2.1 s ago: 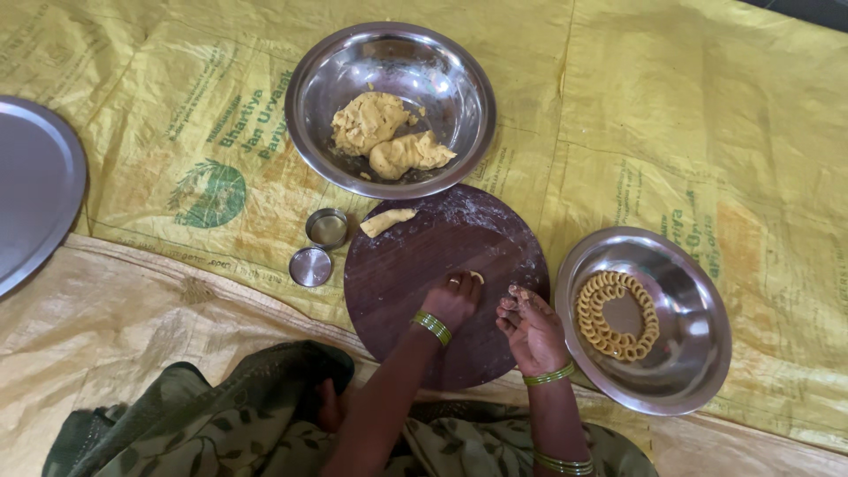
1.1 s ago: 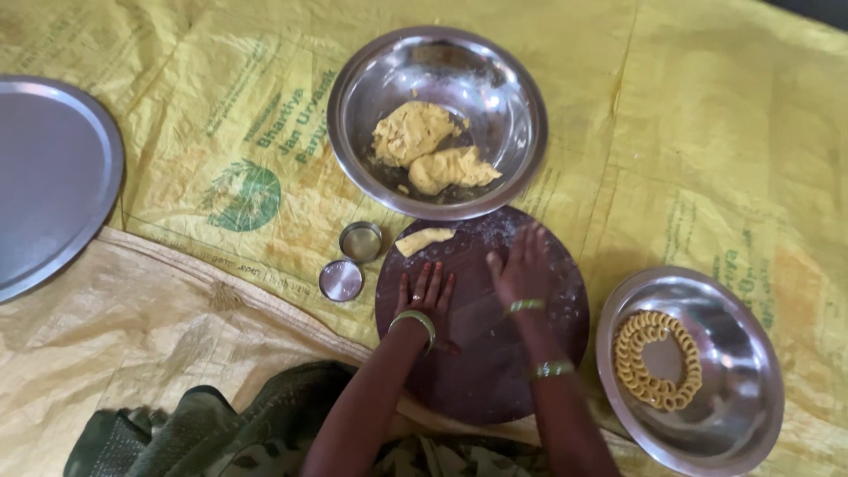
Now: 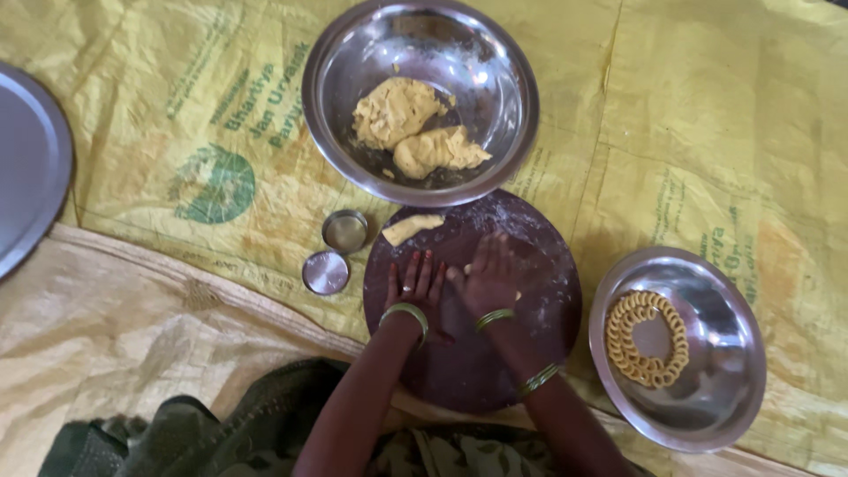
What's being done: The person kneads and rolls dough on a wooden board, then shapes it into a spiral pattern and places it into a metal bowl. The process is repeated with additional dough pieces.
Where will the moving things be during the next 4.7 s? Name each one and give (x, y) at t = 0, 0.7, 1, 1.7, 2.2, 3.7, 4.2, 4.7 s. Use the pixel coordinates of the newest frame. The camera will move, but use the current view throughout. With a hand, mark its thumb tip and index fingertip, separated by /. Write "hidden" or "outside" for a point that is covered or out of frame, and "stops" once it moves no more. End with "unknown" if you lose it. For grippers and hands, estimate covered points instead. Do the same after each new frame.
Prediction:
piece of yellow dough: (490, 281) (488, 316) (491, 310) (498, 298) hidden hidden hidden hidden
left hand: (451, 346)/(440, 263) (452, 350)/(440, 264) (456, 346)/(442, 264) (453, 348)/(441, 264) (454, 349)/(441, 263) (455, 331)/(439, 266) (444, 304)/(441, 271) (442, 304)/(438, 270)
right hand: (450, 269)/(488, 236) (508, 317)/(499, 296) (457, 323)/(472, 288) (480, 329)/(499, 292) (490, 260)/(509, 226) (458, 296)/(492, 267) (471, 291)/(475, 276) (450, 335)/(464, 302)

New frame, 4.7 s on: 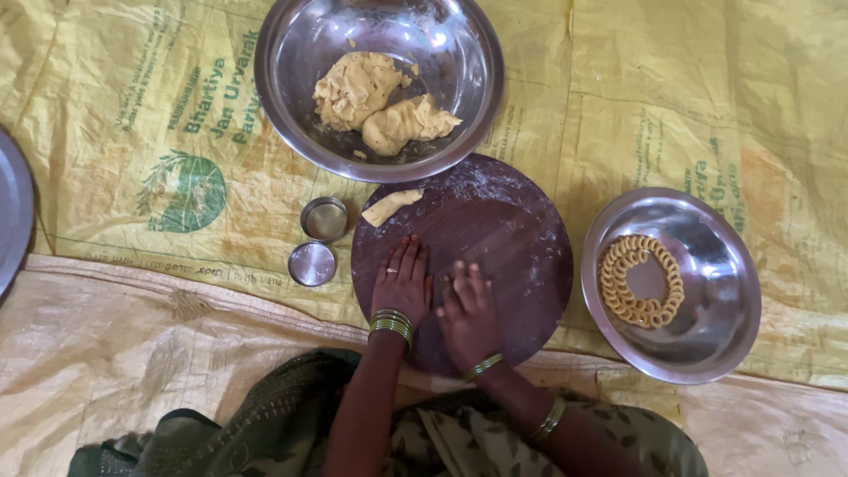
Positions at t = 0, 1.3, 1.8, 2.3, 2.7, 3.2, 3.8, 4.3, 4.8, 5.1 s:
piece of yellow dough: hidden hidden (463, 232) (464, 268) (465, 299) (489, 292) hidden hidden hidden (503, 251)
left hand: (429, 275)/(421, 243) (411, 274)/(411, 241) (410, 272)/(412, 242) (414, 272)/(411, 243) (412, 272)/(410, 242) (409, 277)/(407, 242) (410, 272)/(407, 240) stops
right hand: (440, 304)/(449, 270) (433, 300)/(449, 257) (457, 181)/(492, 153) (430, 257)/(460, 217) (439, 318)/(440, 289) (500, 284)/(493, 268) (458, 243)/(487, 210) (491, 260)/(527, 231) (447, 227)/(476, 196) (494, 215)/(534, 182)

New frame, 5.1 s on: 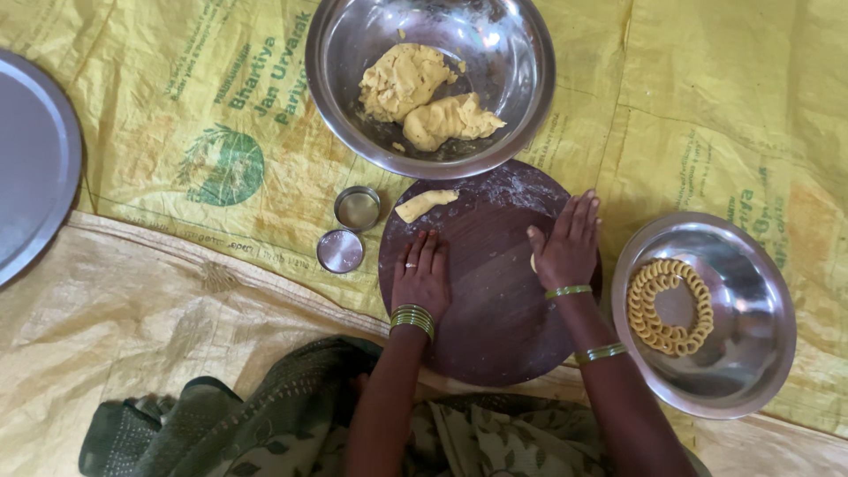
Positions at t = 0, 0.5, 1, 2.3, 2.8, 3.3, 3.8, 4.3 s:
piece of yellow dough: (537, 262) (505, 307) (509, 321) (534, 311) (581, 285) (508, 294) (507, 291) hidden
small yellow dough ball: hidden hidden hidden hidden (424, 253) (436, 228) (436, 223) (436, 218)
left hand: (443, 271)/(440, 238) (442, 274)/(440, 241) (444, 275)/(444, 244) (517, 308)/(523, 297) (438, 258)/(430, 241) (436, 232)/(435, 218) (431, 234)/(437, 214) (450, 258)/(436, 215)
right hand: (532, 225)/(578, 196) (483, 339)/(516, 300) (534, 319)/(538, 299) (545, 323)/(548, 305) (582, 292)/(582, 276) (510, 297)/(515, 280) (527, 312)/(517, 289) (475, 274)/(511, 245)

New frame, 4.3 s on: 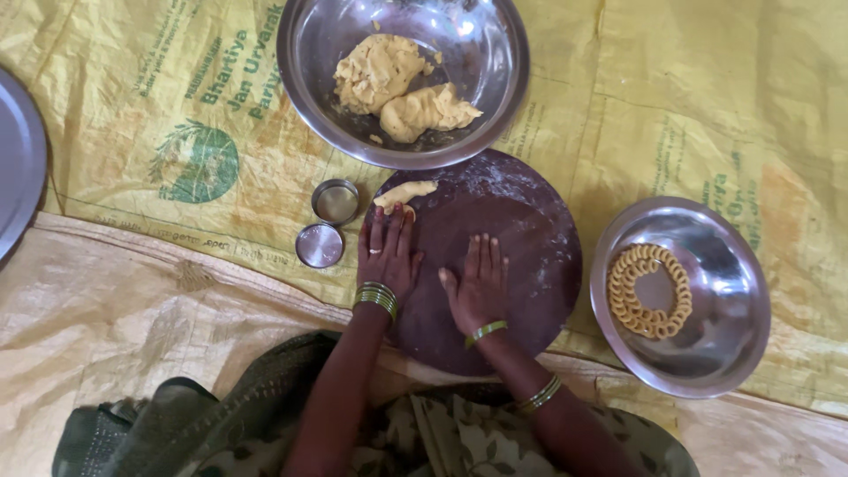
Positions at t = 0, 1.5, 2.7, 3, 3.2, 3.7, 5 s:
piece of yellow dough: hidden (489, 236) (478, 295) (475, 311) (478, 276) (489, 296) (477, 318)
left hand: (422, 253)/(406, 210) (415, 252)/(403, 211) stops
right hand: (447, 268)/(483, 239) (481, 197)/(519, 159) (444, 235)/(467, 192) (434, 362)/(449, 304) (440, 278)/(462, 234) (435, 338)/(438, 290) (457, 368)/(473, 310)

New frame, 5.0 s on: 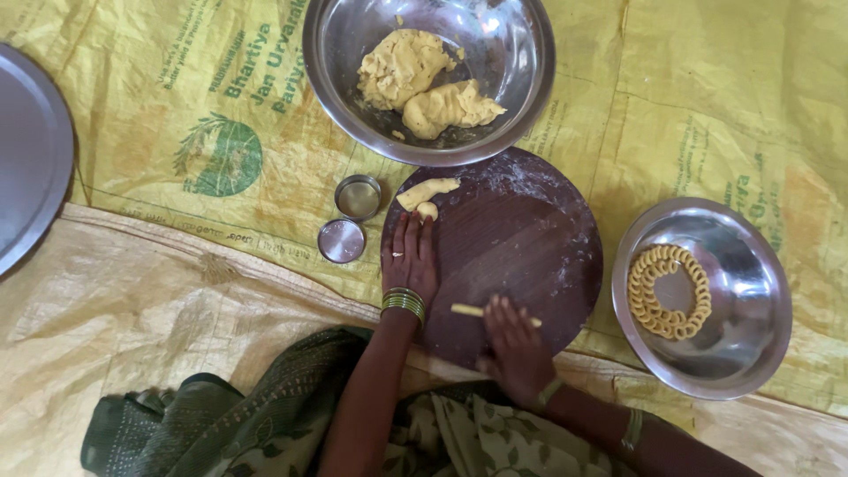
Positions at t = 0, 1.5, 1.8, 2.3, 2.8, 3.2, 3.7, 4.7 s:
piece of yellow dough: (496, 315) (497, 276) (494, 299) (523, 260) (498, 289) (509, 259) (492, 300) (506, 262)
left hand: (427, 250)/(425, 215) (397, 291)/(422, 259) (424, 292)/(429, 274) (501, 267)/(535, 241) (440, 298)/(436, 246) (449, 307)/(436, 242) (445, 306)/(455, 242) (448, 306)/(450, 237)
right hand: (474, 365)/(491, 308) (493, 271)/(516, 233) (475, 327)/(493, 277) (532, 234)/(555, 201) (566, 281)/(589, 252) (518, 267)/(551, 236) (476, 353)/(510, 308) (511, 295)/(552, 259)

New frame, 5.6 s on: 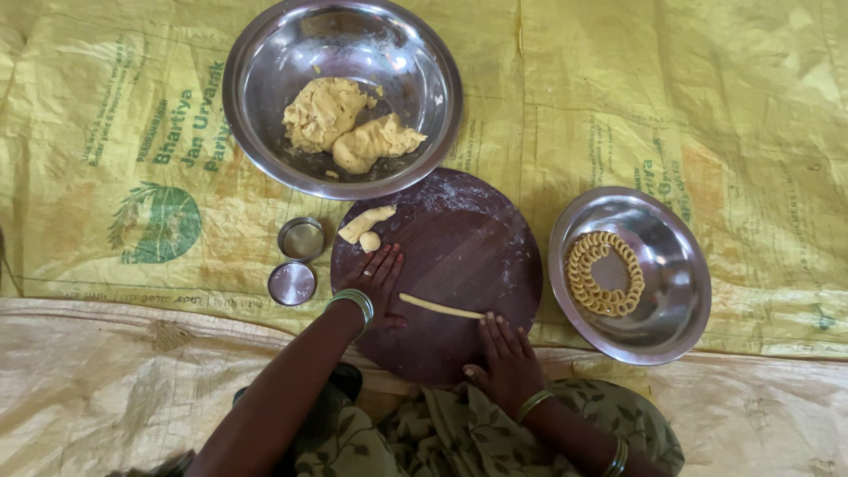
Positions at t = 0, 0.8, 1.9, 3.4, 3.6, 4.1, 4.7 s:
piece of yellow dough: (448, 310) (463, 316) (454, 296) (436, 292) (441, 267) (432, 292) (437, 303)
left hand: (407, 324)/(399, 255) (441, 318)/(446, 309) (360, 252)/(347, 244) (389, 314)/(389, 311) (392, 314)/(390, 309) (389, 315)/(389, 313) (392, 307)/(390, 303)
right hand: (465, 364)/(486, 317) (463, 322)/(463, 308) (507, 299)/(506, 279) (414, 297)/(427, 248) (428, 239)/(450, 196) (417, 293)/(427, 250) (442, 293)/(444, 250)

